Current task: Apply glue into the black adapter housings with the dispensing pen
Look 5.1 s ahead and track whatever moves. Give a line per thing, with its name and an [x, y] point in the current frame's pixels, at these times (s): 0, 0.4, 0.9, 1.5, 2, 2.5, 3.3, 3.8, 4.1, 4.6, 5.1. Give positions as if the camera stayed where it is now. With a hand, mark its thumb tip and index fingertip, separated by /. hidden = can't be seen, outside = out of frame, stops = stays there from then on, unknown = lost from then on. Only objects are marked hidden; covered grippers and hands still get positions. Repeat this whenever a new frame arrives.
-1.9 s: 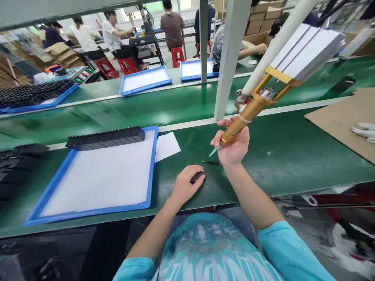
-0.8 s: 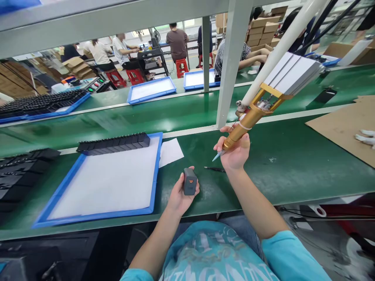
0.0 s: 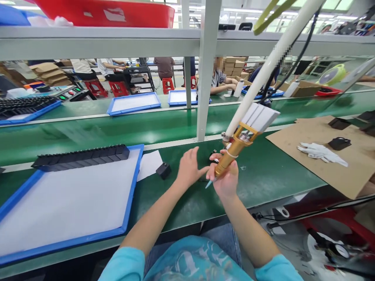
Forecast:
gold glue dispensing pen: [233, 152] [243, 158] [213, 142] [211, 139] [208, 145] [209, 144] [204, 146] [201, 147] [205, 145] [219, 141] [216, 113]
black adapter housing: [215, 162] [202, 158] [158, 203] [157, 198] [169, 186] [170, 183] [170, 185] [168, 185] [166, 192] stops
left hand: [207, 166]/[199, 148] [210, 164]/[203, 142] [169, 212]/[167, 180] [160, 200]/[160, 193] [178, 197]/[175, 183] [178, 192]/[175, 180] [182, 191]/[179, 178] [181, 191]/[178, 178] [172, 199]/[176, 185] [174, 200]/[171, 182] [173, 201]/[171, 190]
right hand: [235, 160]/[222, 153] [246, 165]/[233, 158] [214, 149]/[204, 145] [211, 145]/[199, 139] [210, 151]/[194, 144] [210, 152]/[196, 150] [204, 155]/[190, 143] [201, 155]/[186, 148] [206, 152]/[190, 144] [214, 149]/[207, 140] [216, 158]/[228, 143]

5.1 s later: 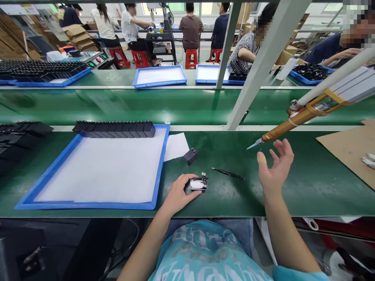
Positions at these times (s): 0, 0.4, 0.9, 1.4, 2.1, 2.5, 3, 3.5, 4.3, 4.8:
black adapter housing: [244, 116] [244, 116] [244, 116] [244, 116] [244, 116] [244, 116] [244, 116] [244, 116] [168, 111] [201, 147]
black tweezers: [229, 173] [225, 172] [208, 186] [207, 186] [208, 186] [206, 187] [206, 187] [223, 156] hidden hidden
left hand: [200, 190]/[198, 178] [199, 191]/[198, 179] [199, 191]/[198, 179] [199, 192]/[199, 179] [199, 193]/[198, 179] [200, 193]/[198, 180] [200, 192]/[198, 180] [199, 193]/[198, 181] [201, 198]/[199, 177] [203, 186]/[204, 171]
right hand: [259, 155]/[283, 140] [230, 177]/[229, 175] [217, 194]/[208, 188] [216, 193]/[207, 187] [220, 192]/[209, 187] [218, 191]/[207, 187] [217, 192]/[207, 187] [225, 159]/[222, 156] [174, 115]/[174, 106] [208, 148]/[209, 132]

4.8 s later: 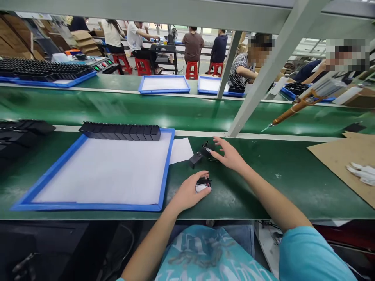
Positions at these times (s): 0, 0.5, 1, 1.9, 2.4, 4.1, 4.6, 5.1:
gold glue dispensing pen: [294, 110] [294, 110] [288, 122] [287, 126] [289, 127] hidden [286, 131] [284, 130]
black adapter housing: [196, 159] [196, 159] [196, 159] [195, 157] [196, 167] [91, 136] [84, 138] [90, 141]
black adapter housing: [203, 184] [203, 184] [197, 188] [80, 142] stops
left hand: [209, 188]/[209, 174] [210, 191]/[217, 176] [211, 189]/[214, 184] [202, 157]/[198, 148] [202, 165]/[204, 163] [100, 138]/[77, 130] [92, 138]/[66, 129] [209, 155]/[202, 131]

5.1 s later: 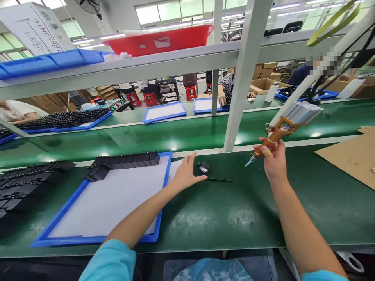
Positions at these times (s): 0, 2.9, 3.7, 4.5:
gold glue dispensing pen: [271, 142] [230, 152] [232, 151] [230, 155]
black adapter housing: [203, 168] [198, 187] [193, 190] [199, 190]
left hand: [204, 174]/[195, 152] [203, 192]/[197, 180] [198, 191]/[191, 182] [204, 192]/[198, 181]
right hand: [262, 147]/[271, 136] [221, 152]/[220, 145] [225, 154]/[219, 153] [228, 161]/[219, 151]

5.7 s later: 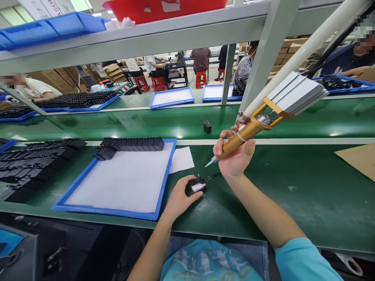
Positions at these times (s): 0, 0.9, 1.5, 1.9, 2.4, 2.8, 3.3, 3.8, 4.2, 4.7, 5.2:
gold glue dispensing pen: [242, 136] [244, 134] [243, 133] [243, 133] [245, 133] [244, 133] [245, 133] [245, 132] [245, 131] [246, 130] [250, 129]
black adapter housing: [196, 187] [201, 187] [202, 188] [193, 189] [174, 193] [161, 199] [159, 188] [133, 164] [110, 148] [114, 153] [114, 153]
black adapter housing: [207, 126] [207, 126] [207, 126] [207, 126] [207, 126] [207, 126] [207, 126] [207, 126] [207, 126] [138, 123] [163, 139]
left hand: [199, 189]/[197, 177] [203, 186]/[204, 179] [204, 189]/[205, 179] [188, 179]/[193, 174] [166, 185]/[176, 174] [155, 189]/[169, 176] [157, 180]/[168, 172] [138, 162]/[133, 156] [116, 152]/[110, 143] [148, 127]/[138, 123] [163, 144]/[162, 131]
right hand: [255, 137]/[232, 130] [253, 135]/[234, 127] [253, 135]/[235, 128] [253, 135]/[237, 128] [245, 134]/[237, 131] [243, 134]/[238, 130] [241, 134]/[236, 132] unknown

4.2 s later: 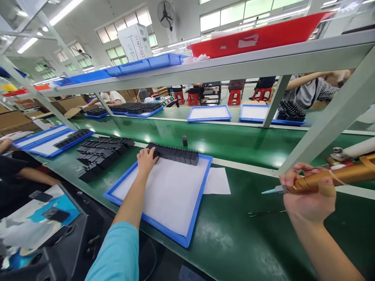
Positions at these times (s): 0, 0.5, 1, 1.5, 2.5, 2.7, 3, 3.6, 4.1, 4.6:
gold glue dispensing pen: [335, 177] [335, 176] [339, 174] [332, 179] [333, 185] [337, 193] [346, 204] stops
black adapter housing: [185, 141] [183, 139] [223, 156] [241, 227] [243, 233] [241, 230] [240, 219] [241, 221] [249, 219] [253, 219]
left hand: [157, 157]/[155, 148] [185, 139]/[178, 134] [206, 162]/[206, 148] [240, 226]/[240, 215] [233, 231]/[231, 217] [239, 235]/[233, 218] [240, 223]/[233, 208] [238, 224]/[234, 208] [249, 223]/[243, 207] [253, 224]/[245, 205]
right hand: [323, 177]/[313, 176] [326, 175]/[312, 172] [325, 174]/[315, 173] [318, 178]/[310, 175] [321, 186]/[314, 175] [327, 197]/[309, 183] [342, 215]/[306, 190] [343, 217]/[309, 192] [350, 220]/[310, 190] [344, 219]/[307, 199]

